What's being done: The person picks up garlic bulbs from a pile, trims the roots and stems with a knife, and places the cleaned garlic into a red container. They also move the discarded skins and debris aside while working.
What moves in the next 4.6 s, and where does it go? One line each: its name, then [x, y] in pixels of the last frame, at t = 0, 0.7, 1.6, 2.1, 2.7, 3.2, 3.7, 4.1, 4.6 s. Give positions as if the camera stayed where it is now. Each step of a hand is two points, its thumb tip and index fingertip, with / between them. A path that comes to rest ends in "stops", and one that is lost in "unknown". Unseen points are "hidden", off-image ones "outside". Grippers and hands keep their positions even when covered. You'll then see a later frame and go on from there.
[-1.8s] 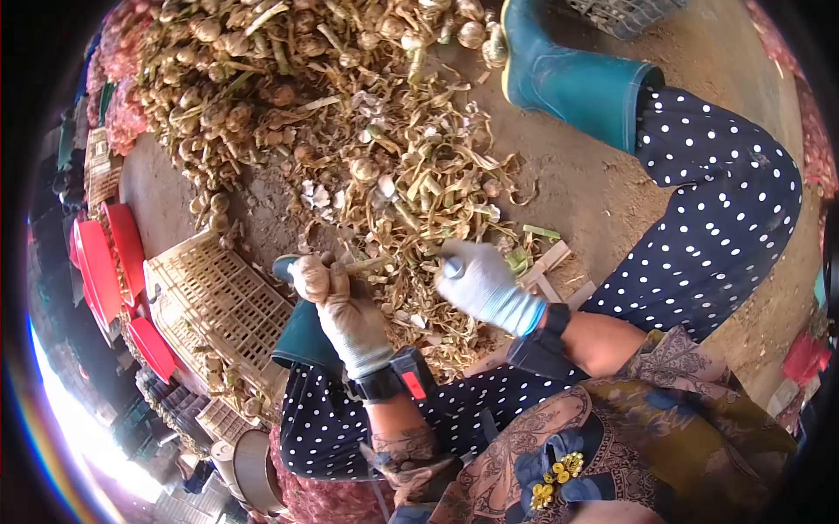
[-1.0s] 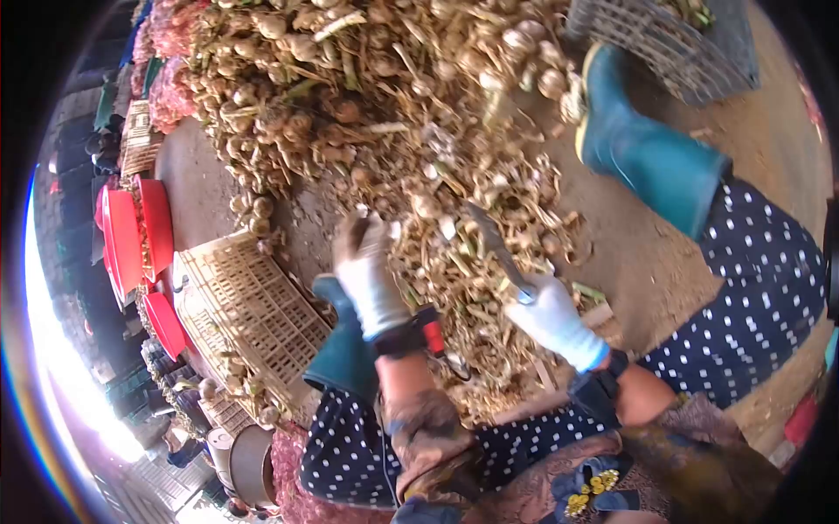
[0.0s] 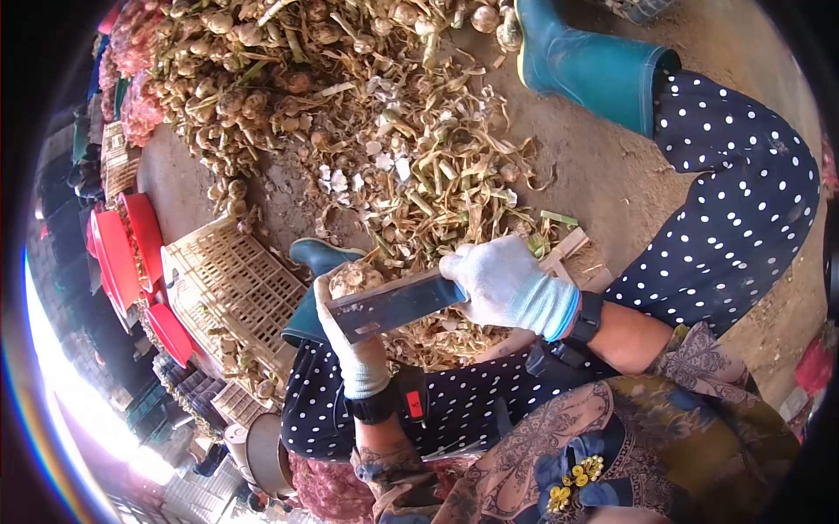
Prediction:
broad-bladed knife: [406, 301] [421, 238] [448, 178] [459, 170] [390, 310] [439, 268] [435, 230] [449, 202] [463, 175]
garlic bulb: [354, 282] [326, 266] hidden hidden hidden hidden hidden hidden hidden
garlic bulb with thick roots: hidden hidden [212, 104] [318, 144] [356, 278] [376, 276] [337, 269] [337, 260] hidden
left hand: [350, 298]/[327, 266] [348, 258]/[345, 251] [222, 94]/[202, 98] [310, 151]/[315, 137] [358, 299]/[337, 267] [401, 293]/[351, 262] [350, 289]/[334, 261] [310, 281]/[313, 258] [300, 176]/[300, 183]
right hand: [463, 295]/[454, 277] [444, 266]/[450, 262] [458, 214]/[467, 214] [464, 215]/[472, 212] [449, 295]/[438, 278] [478, 264]/[473, 255] [441, 257]/[443, 249] [466, 244]/[472, 244] [468, 223]/[475, 220]

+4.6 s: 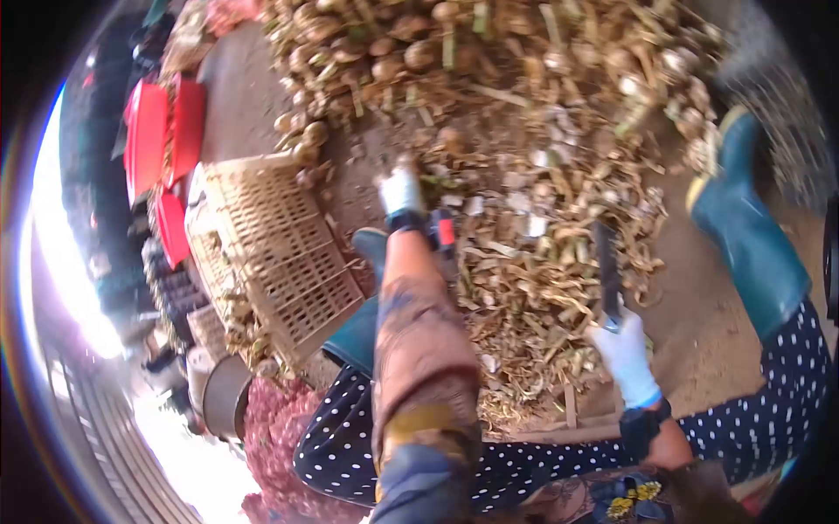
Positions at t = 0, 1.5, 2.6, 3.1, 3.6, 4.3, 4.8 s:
broad-bladed knife: [608, 278] [577, 298] [524, 392] [573, 308] [578, 303] [609, 312] [616, 313]
garlic bulb: [397, 166] [521, 407] [516, 387] [515, 396] [347, 122] hidden hidden
garlic bulb: hidden hidden hidden hidden hidden [445, 78] [534, 222]
left hand: [410, 163]/[402, 168] [512, 416]/[490, 360] [517, 401]/[490, 345] [504, 395]/[490, 349] [339, 120]/[341, 109] [468, 78]/[445, 78] [556, 232]/[535, 195]
right hand: [592, 329]/[598, 327] [601, 335]/[599, 330] [574, 397]/[579, 385] [596, 339]/[596, 337] [595, 334]/[596, 331] [603, 327]/[608, 324] [612, 328]/[614, 319]

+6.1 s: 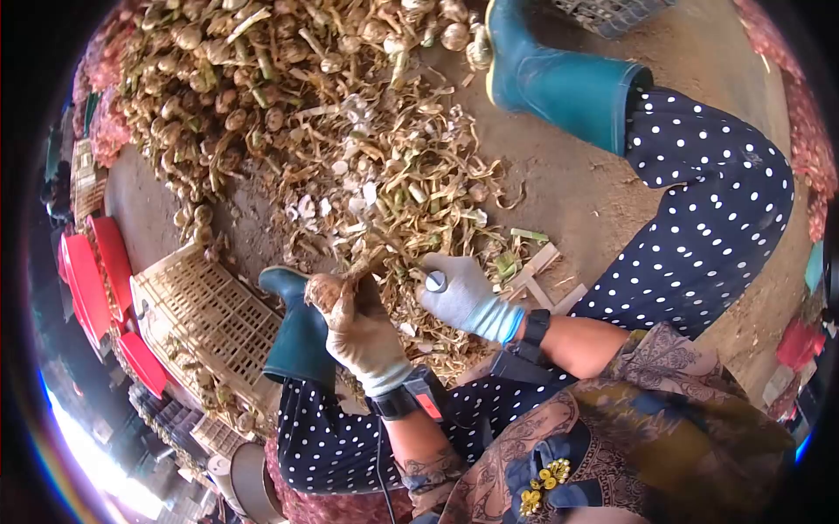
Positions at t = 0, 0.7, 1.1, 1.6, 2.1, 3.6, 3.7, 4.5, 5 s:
broad-bladed knife: [409, 259] [404, 238] [408, 201] [432, 189] [393, 218] [395, 248] [387, 250] [424, 201] [390, 238]
garlic bulb: [325, 292] [343, 278] hidden hidden hidden hidden hidden hidden hidden
garlic bulb: hidden hidden hidden [258, 129] [364, 233] [315, 291] [334, 282] hidden hidden
garlic bulb: hidden hidden hidden hidden hidden hidden hidden [251, 138] [320, 222]
left hand: [339, 301]/[322, 276] [336, 292]/[335, 269] [191, 338]/[190, 304] [277, 153]/[276, 151] [379, 265]/[336, 213] [328, 289]/[316, 272] [338, 281]/[331, 269] [259, 128]/[245, 139] [334, 224]/[320, 205]
right hand: [421, 281]/[424, 273] [427, 258]/[429, 253] [428, 242]/[430, 236] [437, 227]/[443, 229] [434, 242]/[436, 229] [425, 279]/[425, 271] [420, 273]/[427, 265] [428, 236]/[436, 233] [433, 245]/[437, 239]

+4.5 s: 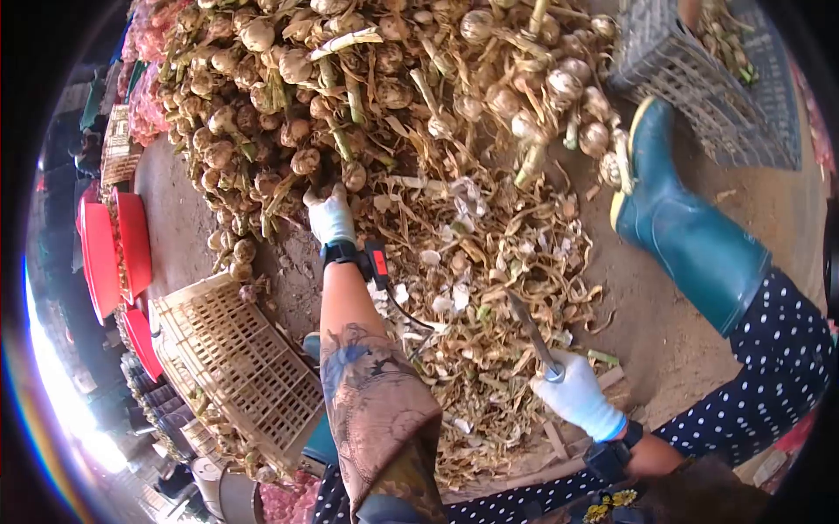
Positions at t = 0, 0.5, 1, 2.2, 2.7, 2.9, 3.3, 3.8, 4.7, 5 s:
broad-bladed knife: [535, 338] [506, 388] [479, 462] [536, 387] [535, 336] [529, 343] [541, 333] [497, 473] [512, 380] [516, 411]
garlic bulb: [323, 190] [436, 368] [443, 465] [269, 470] hidden hidden hidden hidden hidden hidden
garlic bulb with long stem: [353, 174] [353, 174] [353, 174] [353, 174] [358, 171] [362, 182] [380, 232] [436, 460] [435, 482] [410, 430]
left hand: [336, 183]/[312, 187] [455, 376]/[435, 345] [440, 480]/[426, 448] [287, 455]/[286, 442] [360, 156]/[351, 163] [370, 177]/[348, 181] [400, 238]/[374, 213] [480, 492]/[446, 453] [477, 502]/[444, 487] [448, 438]/[433, 426]
right hand: [535, 380]/[541, 374] [546, 399]/[551, 393] [530, 452]/[529, 442] [533, 403]/[532, 390] [539, 376]/[542, 369] [536, 385]/[541, 377] [544, 377]/[548, 370] [545, 468]/[546, 458] [548, 399]/[550, 392] [542, 433]/[548, 427]

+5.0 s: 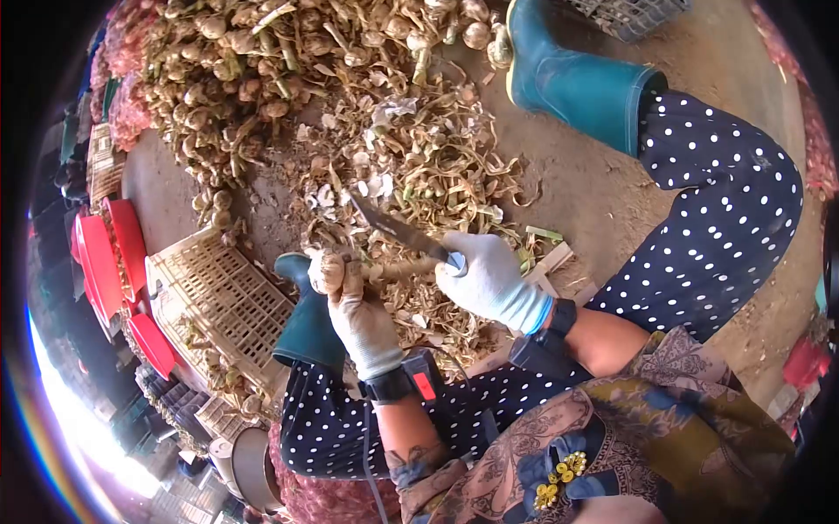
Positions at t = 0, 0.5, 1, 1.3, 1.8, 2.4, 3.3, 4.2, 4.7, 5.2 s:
broad-bladed knife: [409, 236] [417, 218] [424, 203] [445, 192] [444, 193] [397, 251] [425, 226] [423, 207] [453, 181] [393, 252]
garlic bulb with long stem: [328, 272] [346, 261] hidden hidden hidden hidden hidden hidden hidden hidden
garlic bulb: hidden hidden hidden [235, 88] [365, 155] [348, 269] [341, 290] [197, 373] hidden hidden
garlic bulb: hidden hidden hidden hidden [326, 147] [326, 147] hidden hidden [330, 129] [349, 237]
left hand: [354, 271]/[340, 260] [368, 254]/[360, 246] [178, 264]/[179, 242] [247, 87]/[229, 88] [360, 141]/[343, 139] [377, 274]/[341, 247] [372, 297]/[334, 267] [210, 346]/[210, 296] [336, 127]/[335, 121] [364, 260]/[341, 224]
right hand: [442, 261]/[449, 258] [451, 268]/[457, 265] [442, 241]/[448, 236] [448, 226]/[457, 228] [451, 227]/[460, 226] [446, 271]/[450, 260] [466, 247]/[466, 245] [439, 253]/[444, 248] [446, 230]/[459, 229] [450, 254]/[449, 243]

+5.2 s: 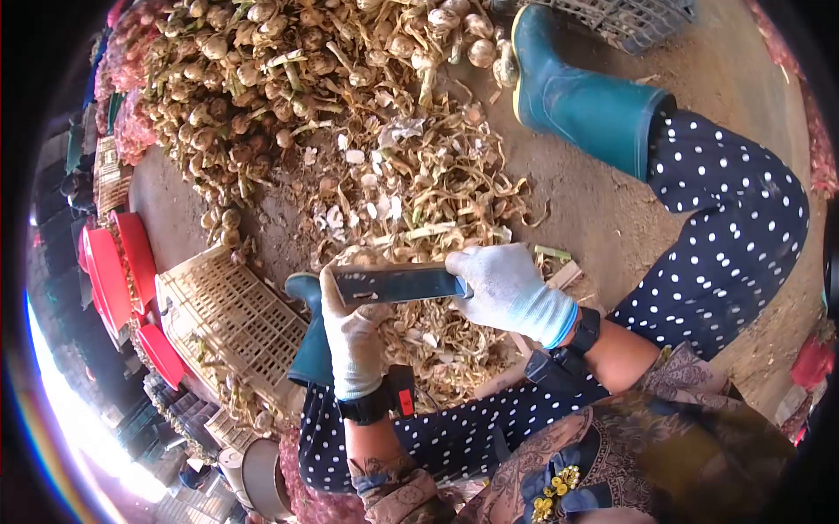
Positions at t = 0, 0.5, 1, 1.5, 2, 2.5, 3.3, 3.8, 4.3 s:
broad-bladed knife: [404, 283] [413, 317] [429, 256] [453, 266] [413, 258] [436, 234] [451, 212] [406, 268] [413, 325]
garlic bulb: [359, 266] [368, 301] [348, 300] [367, 291] [332, 295] [345, 307] hidden hidden hidden
small garlic bulb: [285, 138] [285, 138] [285, 138] [285, 138] [285, 138] [285, 138] [279, 140] [344, 258] [357, 309]
left hand: [376, 293]/[351, 256] [384, 316]/[361, 284] [375, 306]/[345, 284] [378, 298]/[367, 271] [317, 302]/[322, 286] [312, 326]/[318, 311] [280, 130]/[276, 132] [367, 268]/[345, 238] [365, 319]/[344, 290]
right hand: [460, 285]/[459, 274] [467, 312]/[462, 298] [459, 285]/[456, 279] [463, 278]/[463, 273] [445, 273]/[451, 270] [467, 259]/[470, 259] [456, 246]/[465, 245] [456, 276]/[458, 268] [459, 319]/[458, 303]

